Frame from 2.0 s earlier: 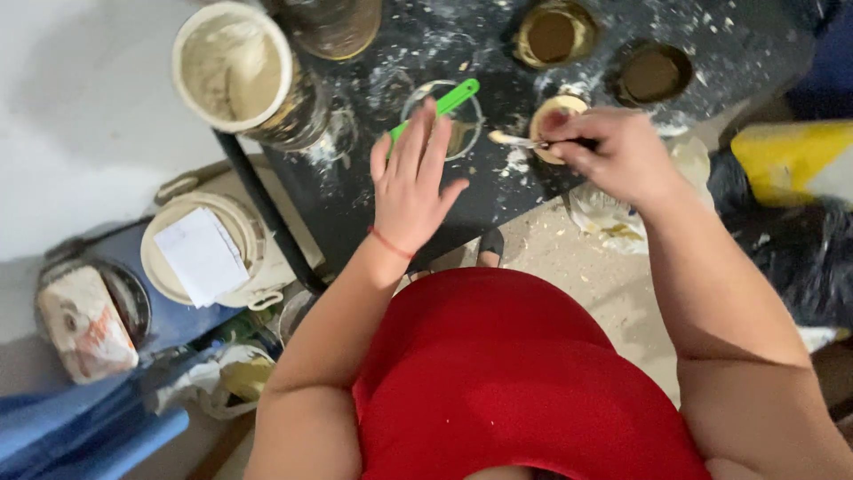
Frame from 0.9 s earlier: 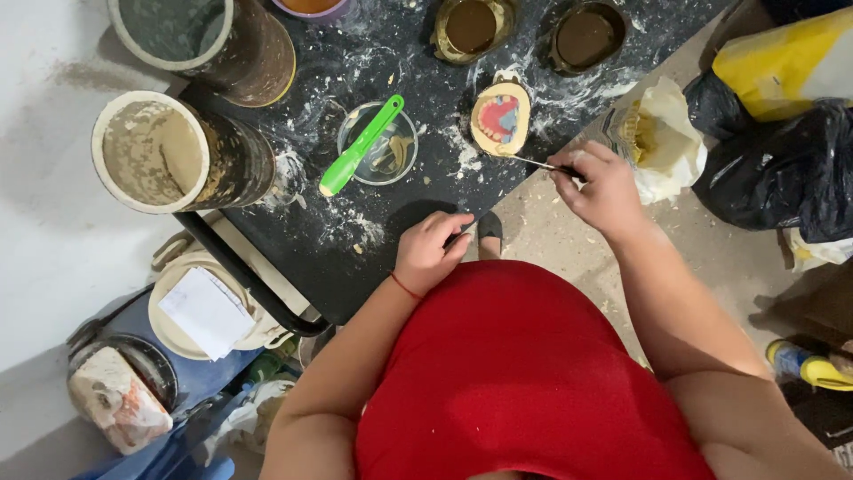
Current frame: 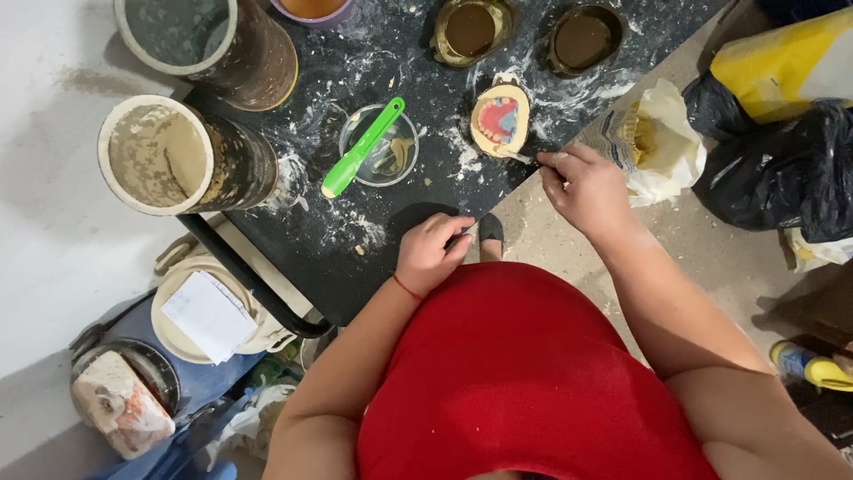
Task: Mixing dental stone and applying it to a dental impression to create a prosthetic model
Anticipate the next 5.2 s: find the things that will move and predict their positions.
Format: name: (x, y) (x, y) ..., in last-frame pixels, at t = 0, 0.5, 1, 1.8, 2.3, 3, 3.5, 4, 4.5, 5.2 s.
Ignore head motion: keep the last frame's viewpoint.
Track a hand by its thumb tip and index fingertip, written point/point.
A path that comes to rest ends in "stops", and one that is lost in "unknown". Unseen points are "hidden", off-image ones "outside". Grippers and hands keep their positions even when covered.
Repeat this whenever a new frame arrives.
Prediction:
small metal spatula with dark handle: (530, 160) (526, 160) (529, 159) (548, 155) (548, 146) (555, 109) (549, 157) (427, 149) (429, 144) (557, 101)
left hand: (470, 237)/(473, 223) (468, 238)/(471, 225) (469, 238)/(471, 225) (469, 238)/(471, 225) (467, 236)/(469, 225) (464, 235)/(468, 225) (460, 235)/(463, 222) (419, 156)/(368, 87) (423, 153)/(371, 84) (511, 183)/(461, 85)
right hand: (542, 167)/(538, 162) (534, 168)/(530, 161) (541, 165)/(538, 157) (560, 162)/(557, 155) (560, 151)/(557, 142) (567, 119)/(561, 103) (569, 162)/(556, 151) (457, 160)/(448, 152) (463, 143)/(460, 148) (564, 102)/(549, 114)

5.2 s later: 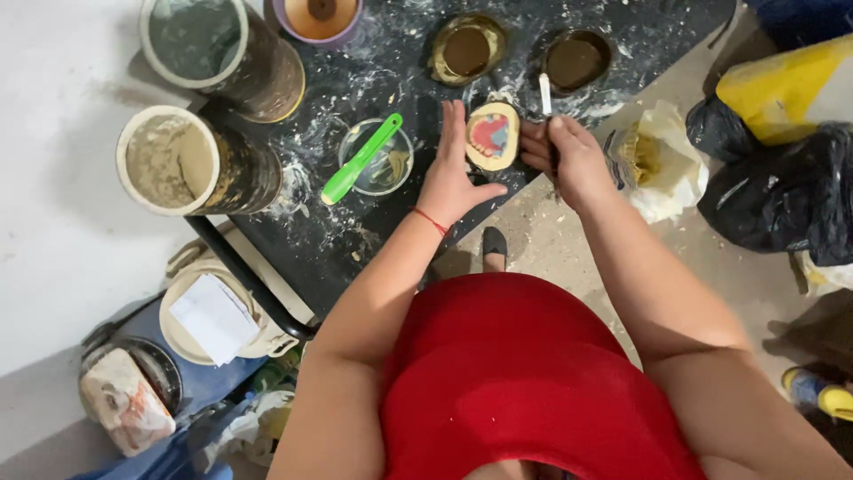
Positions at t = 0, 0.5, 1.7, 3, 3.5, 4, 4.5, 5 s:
small metal spatula with dark handle: (548, 117) (498, 82) (524, 163) (520, 141) (496, 189) (524, 164) (521, 135) (420, 169)
dental flask with yellow stone and pink denture model: (492, 136) (474, 146) stops
left hand: (503, 194)/(455, 101) (520, 250)/(472, 166) (467, 258)/(466, 236) (429, 182)/(369, 121) (459, 262)/(463, 238) (454, 259)/(458, 242) (419, 234)/(419, 212) (420, 169)/(364, 107)
right hand: (554, 118)/(541, 129) (503, 83)/(497, 100) (531, 166)/(528, 163) (523, 158)/(527, 136) (507, 195)/(503, 186) (534, 174)/(531, 163) (529, 141)/(527, 126) (461, 170)/(453, 177)

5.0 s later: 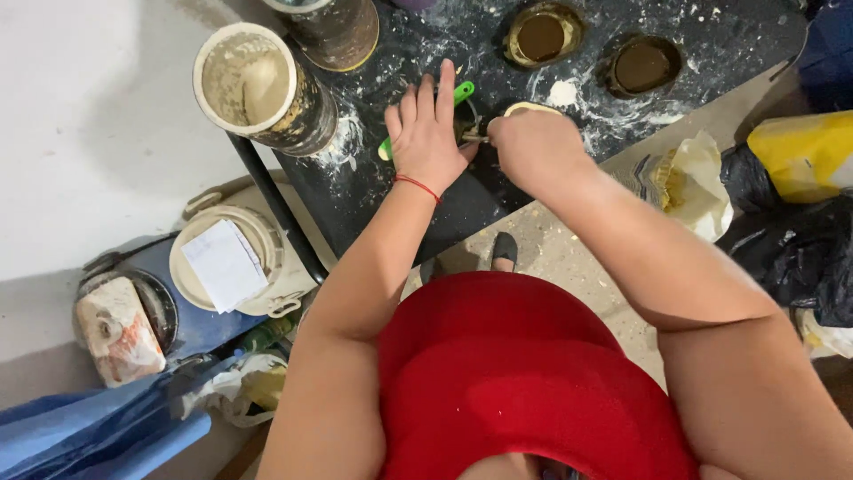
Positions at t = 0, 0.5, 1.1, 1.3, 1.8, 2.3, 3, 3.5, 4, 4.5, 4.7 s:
small metal spatula with dark handle: (482, 139) (490, 138) (582, 127) (577, 132) (558, 175) (479, 143) (673, 116) (684, 42) (731, 69) stops
dental flask with yellow stone and pink denture model: (530, 115) (530, 115) (530, 115) (530, 115) (530, 115) (530, 115) (530, 115) (537, 139) (573, 145) (781, 206) outside
left hand: (475, 143)/(443, 66) (472, 143)/(445, 64) (499, 184)/(491, 121) (503, 207)/(498, 151) (473, 205)/(462, 149) (469, 148)/(439, 66) (507, 164)/(497, 106) (513, 177)/(558, 90) (544, 181)/(602, 97) (722, 228)/(841, 176) (844, 254)/outside
right hand: (523, 146)/(513, 153) (517, 151)/(505, 139) (592, 138)/(591, 125) (591, 142)/(588, 131) (566, 185)/(566, 176) (503, 159)/(488, 143) (672, 143)/(678, 131) (682, 62)/(697, 42) (730, 208)/(753, 185) outside outside

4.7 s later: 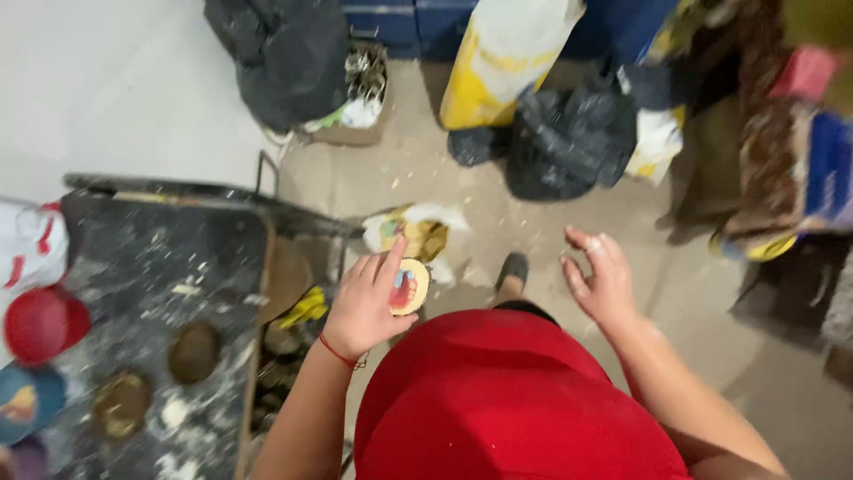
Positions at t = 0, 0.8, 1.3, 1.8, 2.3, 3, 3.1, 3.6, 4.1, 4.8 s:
dental flask with yellow stone and pink denture model: (404, 287) (459, 42) outside outside outside outside outside outside hidden hidden
left hand: (410, 318)/(402, 240) (464, 86)/outside outside outside outside outside outside outside (465, 54)/(455, 37) (389, 162)/(374, 153)
right hand: (564, 258)/(567, 234) (624, 66)/(631, 28) outside outside outside outside outside outside outside/(490, 12) outside

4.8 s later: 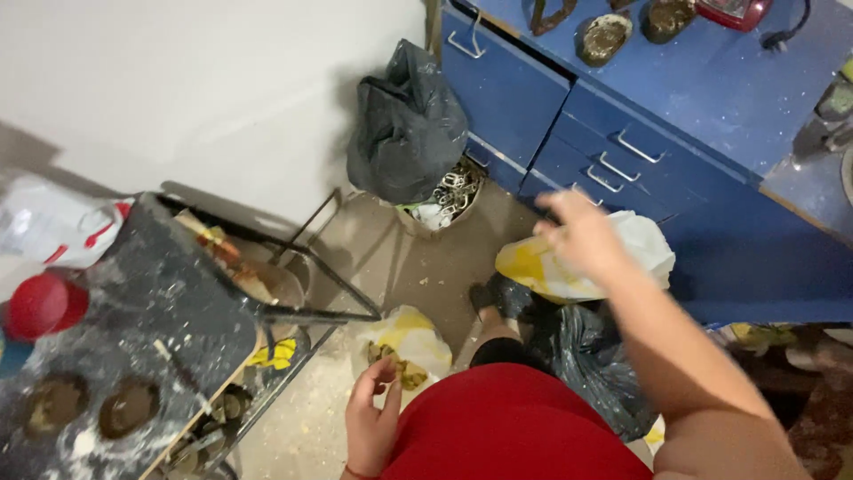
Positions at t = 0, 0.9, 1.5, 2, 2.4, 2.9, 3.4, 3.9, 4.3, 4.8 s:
small metal spatula with dark handle: (181, 372) (181, 372) (181, 372) (181, 372) (181, 372) (181, 372) (181, 372) (181, 372) (180, 354) (29, 467)
dental flask with yellow stone and pink denture model: hidden outside outside outside (336, 434) outside outside outside outside outside
left hand: (395, 383)/(390, 361) (429, 229)/(416, 214) (429, 229)/(416, 215) (500, 150)/(484, 124) (393, 452)/(283, 392) outside outside outside outside outside
right hand: (539, 228)/(541, 204) outside outside (559, 42)/outside (385, 421)/(242, 459) outside (147, 477)/(148, 469) outside (193, 342)/(209, 324) (93, 449)/(71, 434)

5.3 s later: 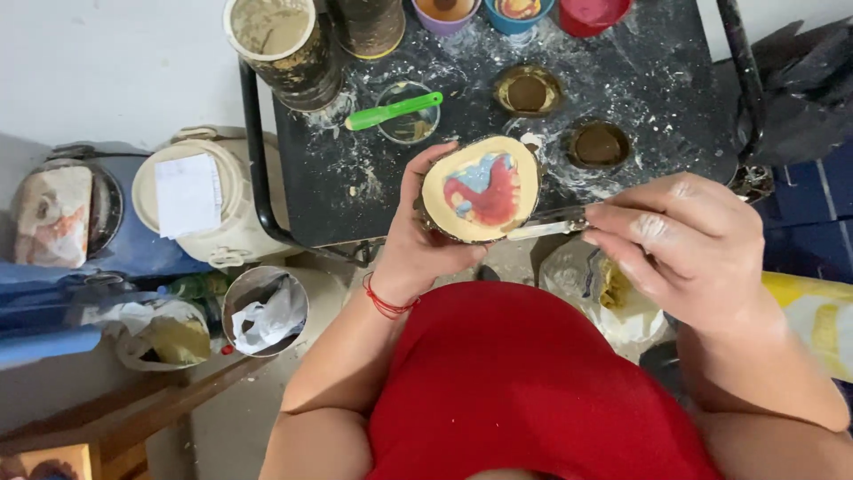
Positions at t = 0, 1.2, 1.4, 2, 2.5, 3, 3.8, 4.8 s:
small metal spatula with dark handle: (573, 224) (631, 194) (718, 119) (646, 131) (658, 133) (658, 133) hidden hidden
dental flask with yellow stone and pink denture model: (480, 189) (505, 192) (518, 202) (605, 206) (718, 289) outside outside outside
left hand: (486, 250)/(451, 151) (509, 254)/(477, 154) (517, 261)/(493, 164) (614, 259)/(573, 172) (728, 335)/(687, 248) (851, 430)/(812, 345) outside outside
right hand: (591, 236)/(591, 216) (637, 207)/(647, 190) (724, 137)/(731, 115) (645, 147)/(654, 136) (751, 342)/(720, 244) outside outside outside

